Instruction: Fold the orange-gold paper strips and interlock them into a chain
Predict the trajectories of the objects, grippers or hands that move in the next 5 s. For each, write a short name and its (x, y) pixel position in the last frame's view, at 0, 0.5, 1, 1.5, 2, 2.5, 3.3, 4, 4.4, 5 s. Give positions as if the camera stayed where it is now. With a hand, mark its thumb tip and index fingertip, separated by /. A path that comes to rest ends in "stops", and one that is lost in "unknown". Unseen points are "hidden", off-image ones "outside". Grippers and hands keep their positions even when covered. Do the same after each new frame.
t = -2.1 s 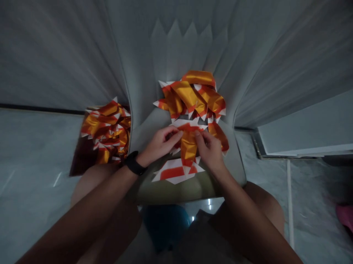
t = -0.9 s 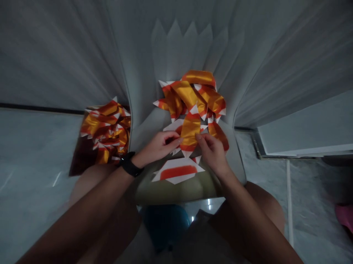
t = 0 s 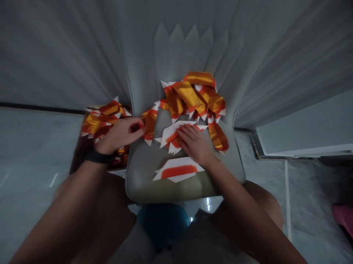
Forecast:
orange-gold folded paper piece: (178, 134) (178, 134) (178, 134) (199, 133) (199, 132) (200, 137) (203, 150) (209, 161) (206, 163) (202, 152)
left hand: (146, 129)/(142, 131) (145, 122)/(141, 118) (148, 119)/(150, 116) (178, 137)/(174, 129) (199, 141)/(192, 131) (194, 138)/(190, 129) (195, 146)/(190, 153) (193, 145)/(185, 151) (189, 137)/(182, 145) (183, 129)/(177, 140)
right hand: (181, 141)/(177, 130) (179, 144)/(177, 130) (176, 149)/(174, 135) (199, 140)/(192, 141) (199, 145)/(192, 132) (202, 144)/(193, 133) (201, 142)/(196, 152) (206, 140)/(200, 148) (204, 141)/(200, 151) (198, 145)/(196, 154)

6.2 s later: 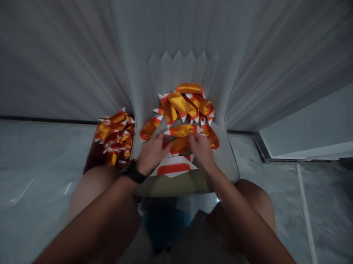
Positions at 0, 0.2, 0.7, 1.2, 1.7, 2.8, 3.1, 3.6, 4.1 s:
orange-gold folded paper piece: (180, 145) (181, 144) (181, 146) (187, 134) (175, 142) (179, 141) (179, 142) (182, 143) (183, 144)
left hand: (173, 143)/(169, 141) (180, 150)/(174, 142) (180, 153)/(178, 144) (175, 135)/(174, 126) (177, 132)/(175, 140) (180, 134)/(178, 142) (176, 137)/(175, 145) (178, 142)/(176, 148) (177, 140)/(174, 146)
right hand: (189, 132)/(186, 141) (188, 146)/(185, 138) (188, 148)/(185, 145) (195, 135)/(192, 135) (178, 146)/(175, 139) (182, 143)/(181, 135) (182, 143)/(180, 136) (188, 141)/(183, 141) (192, 139)/(188, 142)

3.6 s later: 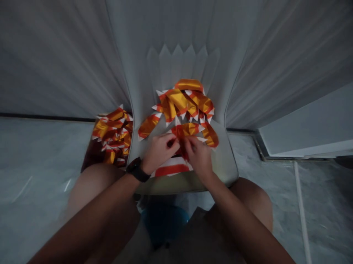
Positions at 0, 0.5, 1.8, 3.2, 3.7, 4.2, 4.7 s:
orange-gold folded paper piece: (180, 141) (182, 142) (183, 141) (187, 135) (185, 130) (189, 130) (215, 185)
left hand: (177, 141)/(175, 147) (175, 138)/(173, 144) (176, 133)/(176, 135) (181, 141)/(181, 145) (177, 135)/(176, 141) (175, 135)/(175, 139) (173, 134)/(175, 125)
right hand: (187, 139)/(182, 139) (191, 137)/(187, 141) (190, 138)/(187, 140) (197, 131)/(193, 136) (191, 135)/(189, 143) (196, 134)/(193, 139) (221, 198)/(217, 195)

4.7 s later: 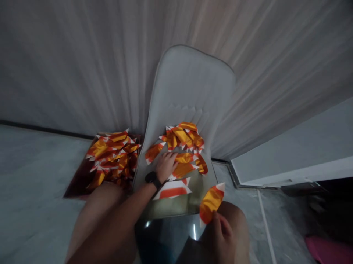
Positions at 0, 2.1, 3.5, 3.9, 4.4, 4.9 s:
orange-gold folded paper piece: (181, 171) (181, 171) (178, 173) (187, 175) (193, 188) (192, 190)
left hand: (178, 160)/(179, 153) (124, 245)/(127, 231) (118, 239)/(125, 226) (123, 231)/(127, 219) (197, 196)/(188, 176) (194, 195)/(187, 178)
right hand: (217, 213)/(212, 213) (189, 172)/(185, 173) (184, 176)/(185, 167) (194, 183)/(195, 174) (200, 209)/(195, 194) (199, 206)/(191, 193)

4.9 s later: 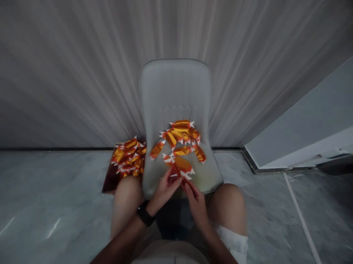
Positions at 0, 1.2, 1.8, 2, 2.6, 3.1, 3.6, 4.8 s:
orange-gold folded paper piece: (179, 174) (172, 182) (173, 180) (176, 186) (181, 181) (180, 183) (179, 185) (181, 176)
left hand: (181, 177)/(178, 165) (170, 184)/(162, 170) (170, 184)/(174, 187) (172, 184)/(175, 186) (176, 181)/(178, 184) (175, 172)/(176, 177) (175, 169)/(176, 173) (174, 180)/(175, 183)
right hand: (186, 184)/(184, 177) (178, 191)/(178, 185) (174, 190)/(174, 178) (177, 186)/(173, 184) (184, 176)/(181, 177) (185, 175)/(182, 183) (184, 170)/(182, 179) (183, 179)/(183, 188)

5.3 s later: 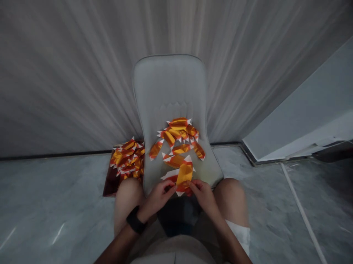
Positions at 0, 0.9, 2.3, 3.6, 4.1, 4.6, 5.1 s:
orange-gold folded paper piece: (185, 177) (184, 145) stops
orange-gold folded paper piece: (176, 161) (174, 161) (184, 164) (166, 177) (149, 177) (141, 191) (151, 188)
left hand: (178, 185)/(178, 190) (173, 188)/(174, 194) (175, 184)/(176, 191) (171, 178)/(172, 172) (162, 181)/(167, 176) (154, 184)/(158, 182) (158, 185)/(160, 189)
right hand: (187, 180)/(187, 188) (183, 167)/(181, 159) (192, 165)/(190, 165) (172, 186)/(176, 174) (167, 190)/(168, 177) (163, 189)/(165, 181) (171, 182)/(171, 186)

